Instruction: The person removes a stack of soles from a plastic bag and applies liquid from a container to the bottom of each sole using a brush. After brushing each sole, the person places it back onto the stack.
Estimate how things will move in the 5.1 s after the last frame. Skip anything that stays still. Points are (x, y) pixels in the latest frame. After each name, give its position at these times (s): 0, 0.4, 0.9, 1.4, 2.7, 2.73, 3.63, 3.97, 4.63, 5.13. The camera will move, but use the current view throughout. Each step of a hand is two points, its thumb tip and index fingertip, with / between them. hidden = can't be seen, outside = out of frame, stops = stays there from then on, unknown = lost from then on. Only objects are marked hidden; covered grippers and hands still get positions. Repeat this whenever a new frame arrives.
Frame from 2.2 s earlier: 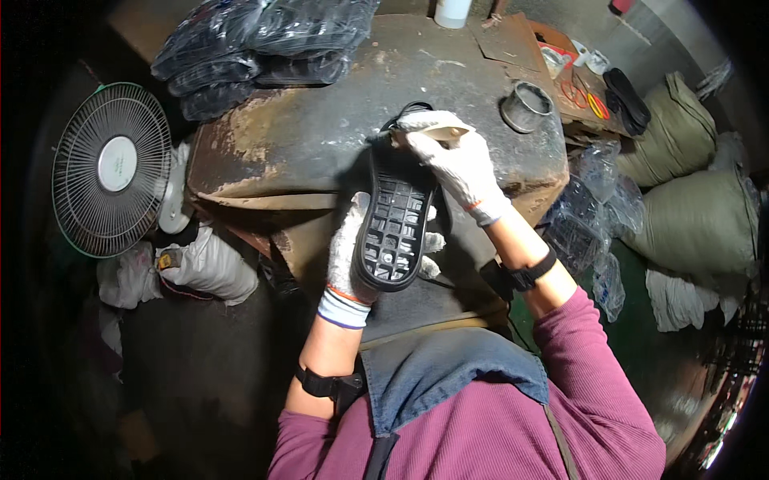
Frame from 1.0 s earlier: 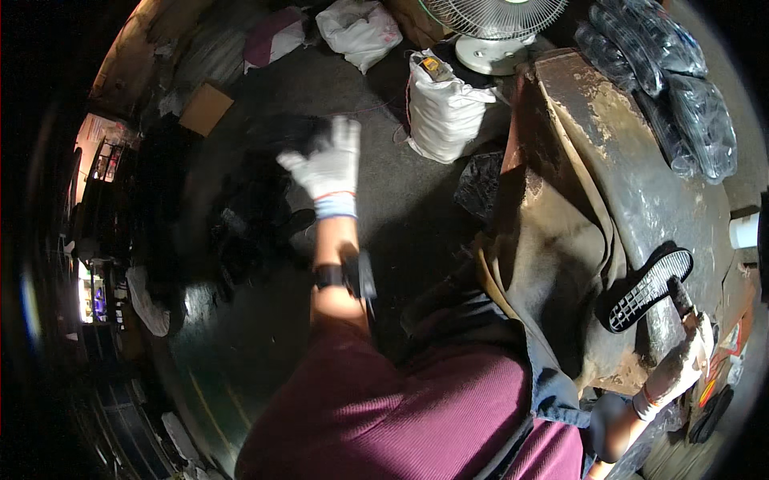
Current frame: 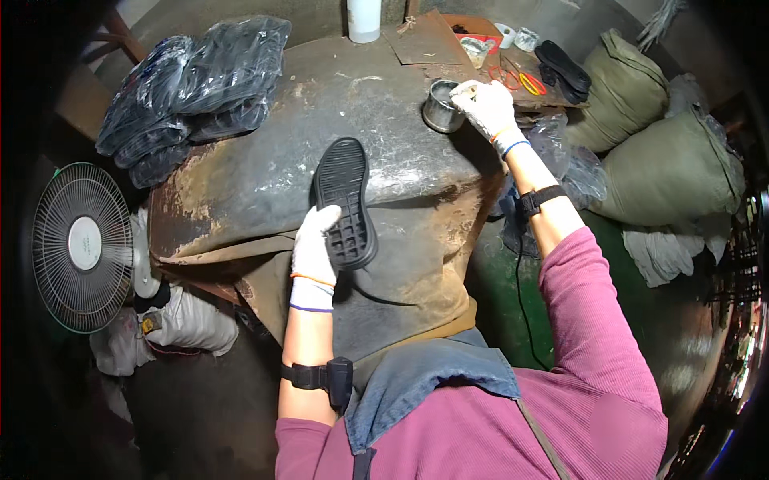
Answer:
wooden-handled brush: (461, 96) (497, 76) (388, 88) (366, 236) (383, 123) (379, 127) (322, 263) (325, 250) (358, 155) (390, 110)
black rubber sole: (345, 202) (284, 141) (351, 190) (319, 172) (337, 217) (337, 219) (291, 193) (286, 198) (326, 258) hidden
left hand: (333, 212)/(340, 198) (237, 170)/(303, 125) (298, 190)/(357, 172) (266, 184)/(316, 167) (291, 218)/(344, 199) (290, 218)/(344, 199) (253, 220)/(297, 191) (239, 219)/(275, 196) (299, 287)/(315, 273) outside/(207, 447)
right hand: (463, 94)/(461, 95) (514, 77)/(507, 74) (400, 92)/(388, 77) (363, 234)/(354, 221) (374, 124)/(376, 113) (375, 129)/(377, 118) (325, 266)/(314, 253) (329, 249)/(323, 236) (357, 151)/(351, 140) (416, 111)/(406, 103)

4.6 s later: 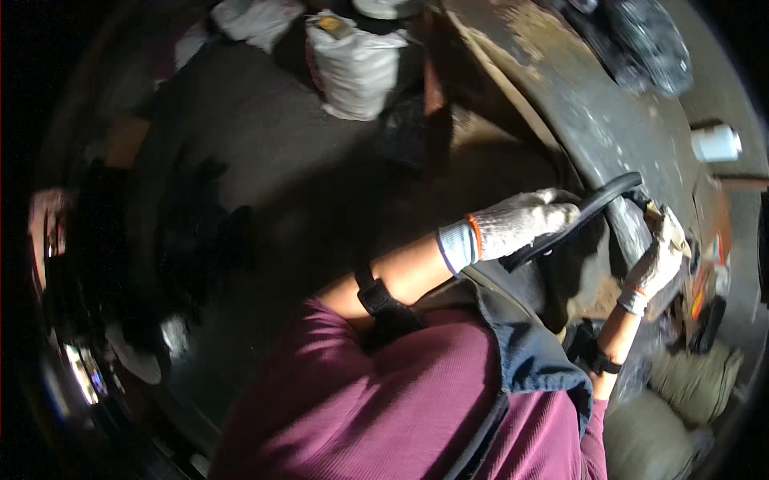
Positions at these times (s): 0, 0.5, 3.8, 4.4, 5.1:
wooden-handled brush: (656, 216) (692, 235) (693, 264) stops
clear plastic bag: (649, 46) (649, 46) (649, 46) (667, 66) (566, 209)
stack of black soles: (649, 46) (649, 46) (649, 46) (669, 66) (568, 213)
left hand: (579, 216)/(576, 218) (206, 179)/(239, 146) unknown
right hand: (669, 223)/(668, 209) (701, 262)/(699, 248) (640, 219)/(645, 224) (641, 218)/(646, 228) (639, 207)/(656, 204)

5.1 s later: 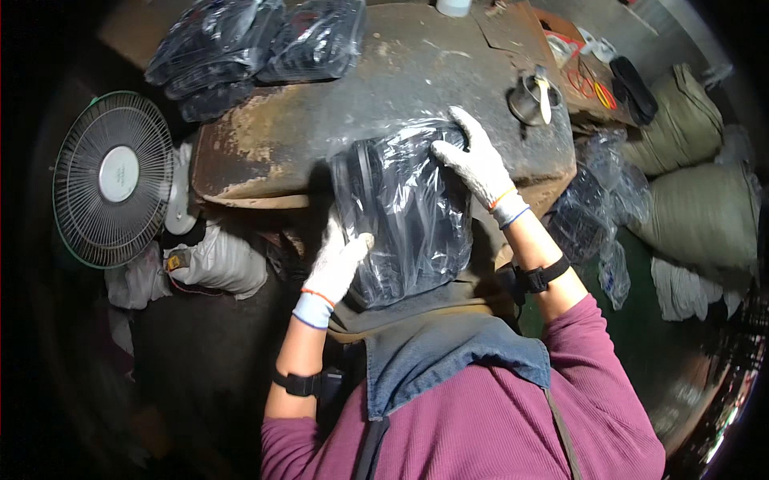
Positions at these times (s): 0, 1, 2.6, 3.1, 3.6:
clear plastic bag: (402, 214) (410, 221) (371, 137) (391, 182) (475, 54)
stack of black soles: (402, 218) (413, 224) (370, 159) (395, 222) (433, 167)
left hand: (368, 237)/(344, 199) (388, 320)/(396, 309) (253, 209)/(259, 179) (314, 103)/(335, 102) (482, 2)/(481, 0)
right hand: (438, 144)/(454, 114) (470, 143)/(469, 128) (487, 156)/(470, 146) (462, 115)/(450, 113) (621, 65)/(626, 47)

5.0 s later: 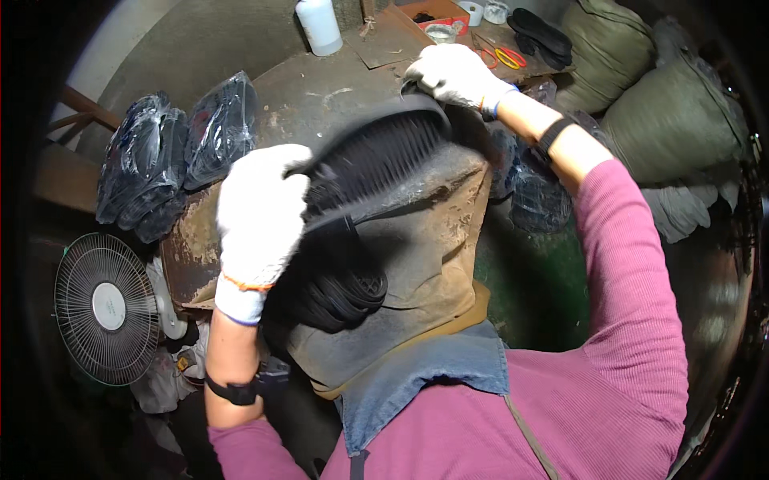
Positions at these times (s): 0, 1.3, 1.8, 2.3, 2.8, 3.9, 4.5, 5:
wooden-handled brush: (416, 84) (378, 95) (339, 208) (350, 227) (364, 166) (343, 137) (322, 252) (338, 264)
black rubber sole: (354, 168) (338, 214) (317, 211) (306, 203) (326, 238) (324, 243) (304, 222) (238, 233)
left hand: (291, 184)/(298, 157) (295, 226)/(348, 207) (280, 229)/(323, 206) (264, 221)/(283, 198) (287, 248)/(316, 228) (283, 245)/(342, 233) (277, 245)/(311, 217) (209, 269)/(261, 220)
right hand: (420, 80)/(415, 77) (397, 91)/(382, 77) (342, 205)/(332, 202) (345, 235)/(333, 222) (356, 168)/(348, 157) (348, 140)/(343, 129) (329, 272)/(315, 260) (337, 283)/(326, 267)

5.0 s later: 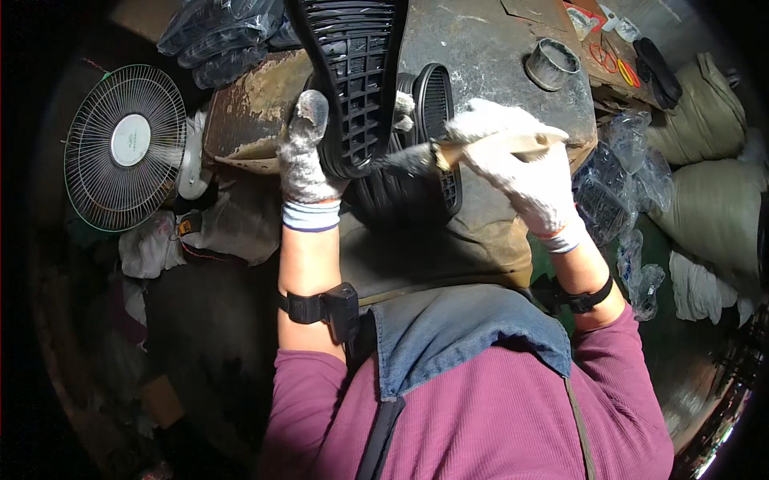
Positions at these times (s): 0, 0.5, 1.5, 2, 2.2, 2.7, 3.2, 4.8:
wooden-handled brush: (463, 150) (458, 111) (552, 50) (575, 55) (567, 57) (590, 64) (545, 31) (539, 60)
black rubber sole: (357, 72) (395, 99) hidden hidden hidden hidden hidden hidden
black rubber sole: hidden hidden (435, 146) (458, 153) (501, 144) (449, 107) (464, 94) (453, 140)
left hand: (303, 93)/(384, 74) (351, 143)/(362, 113) (264, 202)/(244, 184) (452, 112)/(457, 82) (484, 169)/(481, 121) (428, 128)/(446, 107) (409, 92)/(479, 87) (403, 129)/(462, 142)
right hand: (458, 167)/(450, 147) (444, 117)/(442, 99) (573, 59)/(564, 45) (568, 59)/(568, 57) (567, 59)/(565, 54) (604, 68)/(596, 60) (550, 42)/(547, 30) (530, 63)/(535, 53)

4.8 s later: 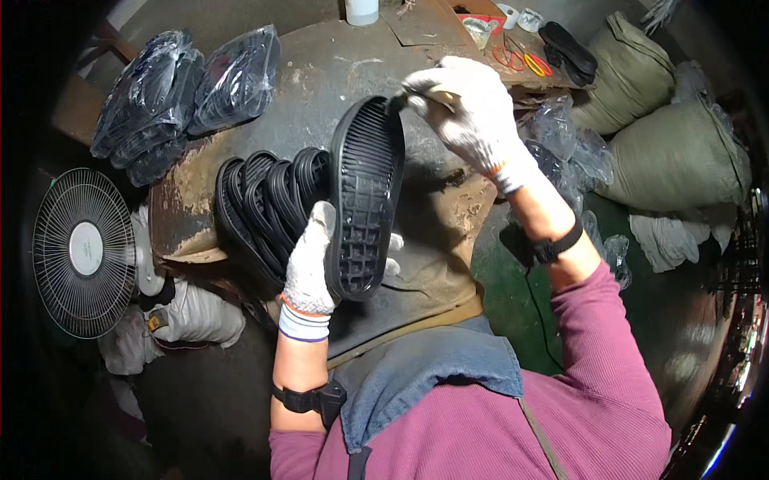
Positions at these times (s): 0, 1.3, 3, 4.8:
wooden-handled brush: (423, 96) (355, 210) (350, 128) (430, 65)
black rubber sole: (364, 198) (345, 180) hidden hidden
black rubber sole: hidden hidden (327, 225) (372, 174)
left hand: (313, 203)/(370, 200) (298, 210)/(345, 182) (182, 359)/(163, 348) (320, 168)/(384, 161)
right hand: (414, 102)/(417, 90) (358, 228)/(343, 210) (375, 125)/(372, 111) (443, 72)/(434, 58)

